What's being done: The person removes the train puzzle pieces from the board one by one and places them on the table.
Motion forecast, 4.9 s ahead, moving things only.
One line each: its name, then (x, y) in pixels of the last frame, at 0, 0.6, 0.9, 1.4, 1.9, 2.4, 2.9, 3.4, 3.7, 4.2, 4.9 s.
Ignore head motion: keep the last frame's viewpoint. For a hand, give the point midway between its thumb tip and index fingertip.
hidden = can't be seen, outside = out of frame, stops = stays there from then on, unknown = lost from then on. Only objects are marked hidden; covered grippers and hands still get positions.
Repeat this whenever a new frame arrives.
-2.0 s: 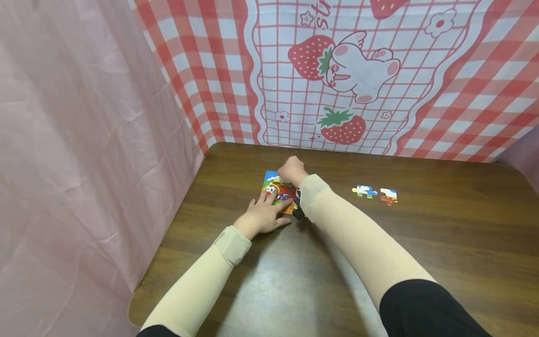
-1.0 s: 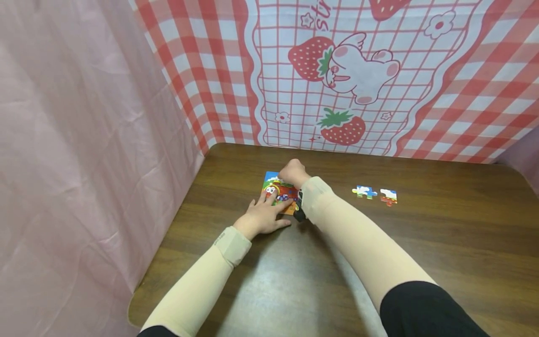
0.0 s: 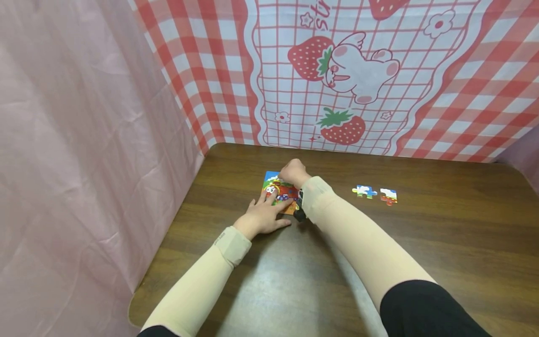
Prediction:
blue sky and green hill corner puzzle piece: (273, 178) (273, 178) (273, 178) (274, 178) (276, 176) (293, 174) (316, 173) (331, 177) (338, 180) (342, 187) (340, 188)
right hand: (285, 177) (286, 177) (285, 176) (284, 175) (286, 171) (302, 168) (325, 169) (341, 173) (348, 176) (351, 183) (350, 185)

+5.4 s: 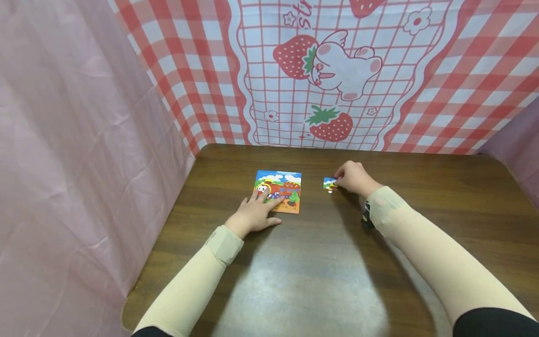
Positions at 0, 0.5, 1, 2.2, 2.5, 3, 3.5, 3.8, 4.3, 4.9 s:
left hand: (288, 207) (286, 200) (288, 193) unknown
right hand: (340, 180) (332, 177) (301, 186) (293, 188) (294, 189) (295, 189) (294, 188) (296, 186) stops

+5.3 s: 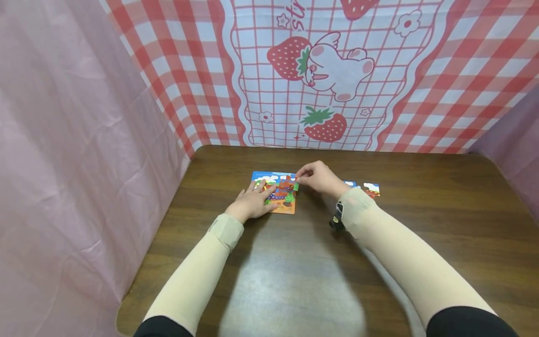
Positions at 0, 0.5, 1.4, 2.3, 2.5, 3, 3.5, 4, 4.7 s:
red puzzle piece with green corner: (288, 184) (308, 182) (338, 184) (366, 198) (369, 201) (373, 206) stops
right hand: (301, 179) (319, 179) (349, 180) (377, 194) (380, 197) (383, 202) (382, 203) (382, 204) (381, 199)

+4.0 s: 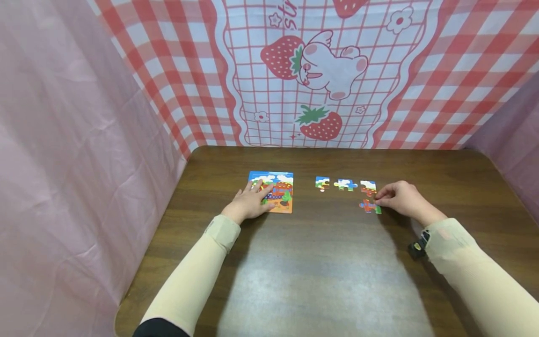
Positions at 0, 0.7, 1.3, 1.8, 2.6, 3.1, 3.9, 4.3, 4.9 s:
right hand: (379, 201) (378, 196) (352, 188) (313, 182) (280, 184) (274, 185) stops

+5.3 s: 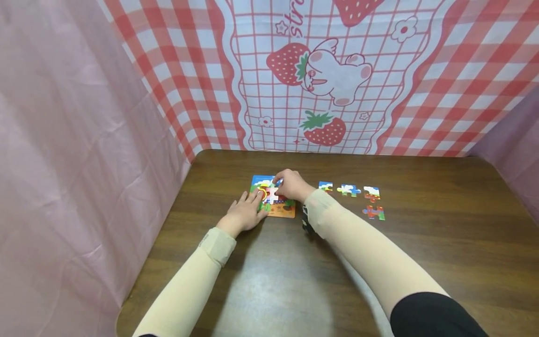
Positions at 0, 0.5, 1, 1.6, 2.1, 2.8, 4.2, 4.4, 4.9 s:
red puzzle piece with green tab and purple wheels: (271, 194) (272, 192) (280, 187) (304, 185) (328, 191) (350, 206) stops
right hand: (279, 188) (281, 188) (290, 181) (314, 180) (339, 186) (358, 202) stops

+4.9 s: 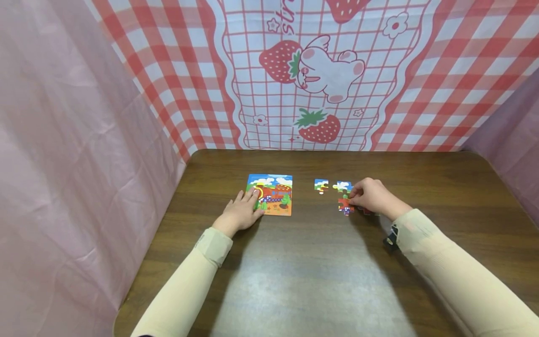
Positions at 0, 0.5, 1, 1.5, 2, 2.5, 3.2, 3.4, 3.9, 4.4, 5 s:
train face puzzle piece: (256, 193) (256, 193) (256, 193) (256, 193) (256, 193) (256, 193) (254, 192) (254, 191) (253, 191) (255, 189) (275, 182)
right hand: (352, 200) (324, 191) (281, 188) (266, 190) (263, 190) (264, 189) (263, 187) (263, 186) (263, 187) (266, 184) (285, 179)

